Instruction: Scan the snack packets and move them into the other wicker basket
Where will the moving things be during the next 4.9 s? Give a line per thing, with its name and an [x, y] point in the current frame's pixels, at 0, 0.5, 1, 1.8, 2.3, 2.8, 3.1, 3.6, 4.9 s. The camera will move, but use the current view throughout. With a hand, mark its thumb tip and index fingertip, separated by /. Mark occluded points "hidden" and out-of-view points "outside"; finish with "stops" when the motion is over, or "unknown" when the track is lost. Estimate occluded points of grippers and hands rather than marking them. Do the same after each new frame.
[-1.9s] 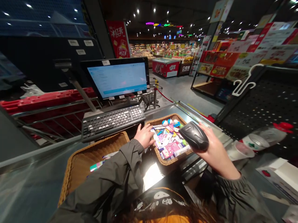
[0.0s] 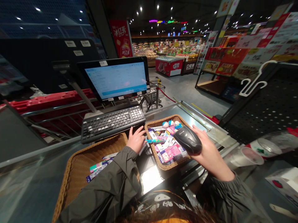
black barcode scanner: [188, 140] [189, 142] [191, 143] [170, 146] [153, 154] [149, 156] [146, 157] [135, 161] [185, 153]
blue snack stick packet: [155, 141] [155, 137] [155, 136] [142, 127] [126, 132] [122, 133] [112, 137] [101, 154] hidden
left hand: [145, 139]/[146, 142] [149, 141]/[151, 134] [148, 136]/[147, 140] [130, 132]/[129, 134] [110, 140]/[111, 141] [103, 143]/[105, 143] [93, 148]/[95, 149] [87, 163]/[89, 166] [143, 147]/[145, 141]
right hand: [188, 149]/[186, 135] [190, 151]/[186, 136] [192, 151]/[188, 136] [173, 153]/[166, 139] [158, 161]/[148, 147] [154, 164]/[145, 149] [151, 165]/[141, 150] [139, 171]/[132, 157] [185, 162]/[183, 143]

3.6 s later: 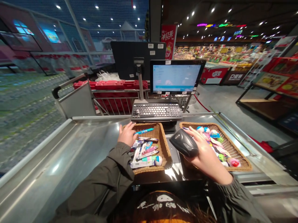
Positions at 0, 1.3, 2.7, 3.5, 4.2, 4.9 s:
black barcode scanner: [184, 143] [237, 155] [239, 145] [251, 150] [197, 141] [194, 143]
blue snack stick packet: [145, 131] hidden [150, 144] stops
white and purple snack stick packet: hidden hidden [194, 151] [208, 126] [171, 114] [167, 116]
left hand: [137, 133]/[137, 136] [181, 138]/[183, 134] [198, 142]/[197, 141] [196, 125]/[196, 125] [159, 117]/[160, 117] [156, 119]/[158, 117]
right hand: [187, 152]/[182, 139] [234, 163]/[237, 146] [238, 152]/[237, 137] [248, 157]/[251, 141] [199, 149]/[193, 134] [198, 152]/[191, 134]

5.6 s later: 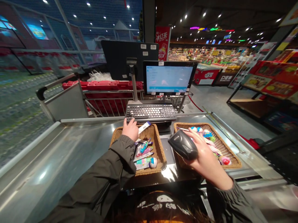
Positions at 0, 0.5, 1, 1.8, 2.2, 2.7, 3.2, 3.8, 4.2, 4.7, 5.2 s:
black barcode scanner: [183, 145] [184, 145] [223, 145] [240, 149] [239, 145] [238, 147] [241, 153] [233, 152] [209, 147] [196, 148] [195, 150]
white and purple snack stick packet: [143, 128] [142, 141] stops
white and purple snack stick packet: hidden hidden hidden hidden hidden [189, 128] [190, 130] [193, 126] [175, 122] [167, 121] [166, 122]
left hand: [138, 133]/[138, 131] [140, 147]/[137, 144] [167, 138]/[166, 134] [193, 132]/[189, 131] [189, 132]/[189, 131] [188, 136]/[186, 135] [188, 134]/[188, 134] [186, 126]/[185, 126] [168, 125]/[166, 125] [158, 125]/[157, 124] [157, 125]/[156, 124]
right hand: [186, 153]/[181, 137] [186, 153]/[182, 137] [221, 152]/[223, 138] [237, 155]/[238, 142] [237, 152]/[238, 138] [235, 154]/[236, 141] [239, 162]/[239, 146] [230, 160]/[231, 143] [209, 153]/[204, 139] [198, 155]/[192, 140] [198, 157]/[191, 141]

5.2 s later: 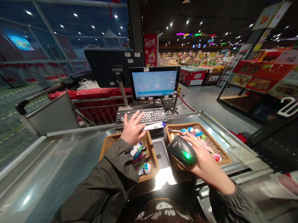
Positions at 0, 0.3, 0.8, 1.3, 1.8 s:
black barcode scanner: [182, 151] [181, 151] [175, 151] [165, 152] [167, 153]
white and purple snack stick packet: [155, 126] [152, 126] [139, 133] [124, 145] [129, 147]
left hand: [146, 130]/[145, 129] [143, 131]/[142, 130] [132, 137]/[131, 138] [121, 149]/[120, 150] [125, 160]/[124, 157]
right hand: [186, 158]/[179, 143] [185, 158]/[177, 142] [179, 160]/[171, 143] [169, 160]/[162, 146] [170, 161]/[164, 146]

